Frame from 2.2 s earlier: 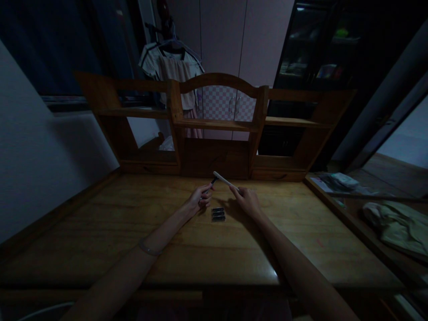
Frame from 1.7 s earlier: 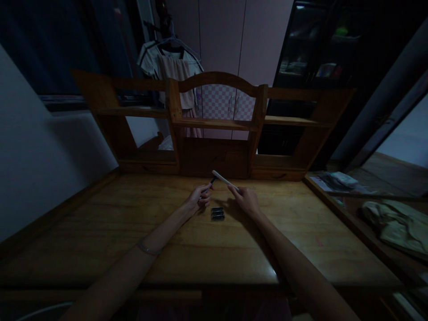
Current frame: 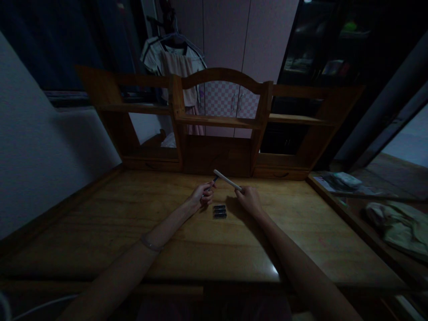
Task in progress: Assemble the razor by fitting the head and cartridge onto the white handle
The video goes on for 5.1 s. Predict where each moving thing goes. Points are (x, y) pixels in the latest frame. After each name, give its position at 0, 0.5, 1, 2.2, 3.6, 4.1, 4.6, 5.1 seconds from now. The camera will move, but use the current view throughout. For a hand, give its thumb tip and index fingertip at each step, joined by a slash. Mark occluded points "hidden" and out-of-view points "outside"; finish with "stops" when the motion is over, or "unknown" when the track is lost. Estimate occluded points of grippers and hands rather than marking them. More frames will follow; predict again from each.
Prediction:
razor with black head: (213, 183) (213, 183) (213, 183) (212, 182) (207, 179) (208, 180) (207, 180) (206, 176)
white toothbrush: (228, 180) (229, 180) (239, 175) (235, 176) (218, 193) (218, 194) (218, 194) (216, 189)

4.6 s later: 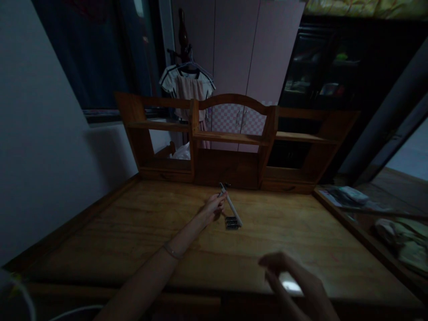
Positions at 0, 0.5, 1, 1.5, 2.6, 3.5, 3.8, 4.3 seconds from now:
white toothbrush: (231, 205) (230, 201) (248, 184) (247, 186) (240, 195) (248, 190) (243, 195) (245, 191)
right hand: (268, 263)/(258, 249) (236, 205)/(234, 201) (250, 198)/(245, 193) (253, 195)/(250, 197) (247, 201)/(248, 205) (253, 197)/(255, 203) (249, 200)/(252, 207) (251, 198)/(254, 206)

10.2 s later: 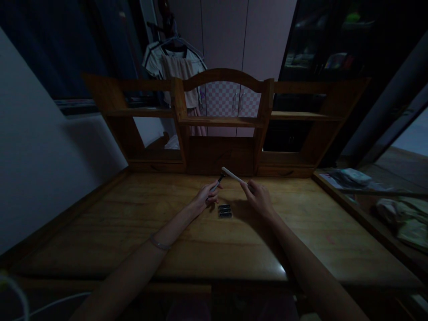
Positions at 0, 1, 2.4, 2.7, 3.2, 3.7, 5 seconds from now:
white toothbrush: (236, 178) (242, 170) (237, 181) (237, 181) (237, 181) (236, 183) (235, 186)
right hand: (244, 185)/(248, 192) (250, 179)/(251, 182) (245, 188)/(248, 197) (245, 188)/(248, 197) (245, 188)/(249, 198) stops

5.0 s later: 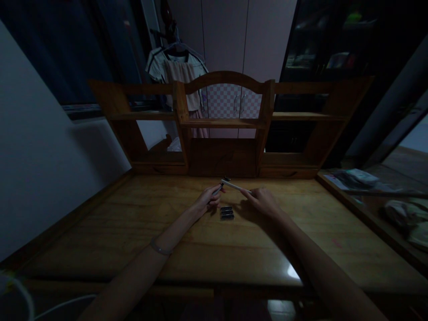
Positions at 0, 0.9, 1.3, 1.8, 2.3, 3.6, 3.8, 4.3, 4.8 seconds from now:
white toothbrush: (237, 187) (239, 186) (244, 181) (243, 179) (243, 179) (239, 178) (238, 180) (235, 185) (240, 179)
right hand: (244, 191)/(250, 202) (245, 190)/(251, 200) (250, 184)/(254, 196) (250, 183)/(252, 194) (250, 183)/(252, 190) (243, 183)/(241, 188) (242, 183)/(243, 191) stops

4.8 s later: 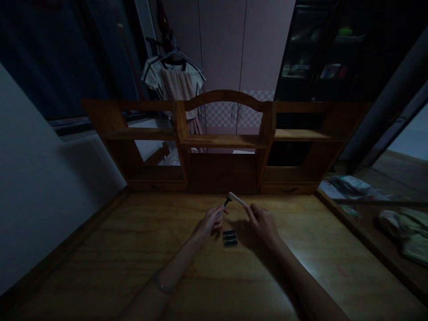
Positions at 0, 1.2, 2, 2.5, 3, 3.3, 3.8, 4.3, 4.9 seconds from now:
white toothbrush: (243, 204) (240, 207) (240, 207) (236, 210) (238, 209) stops

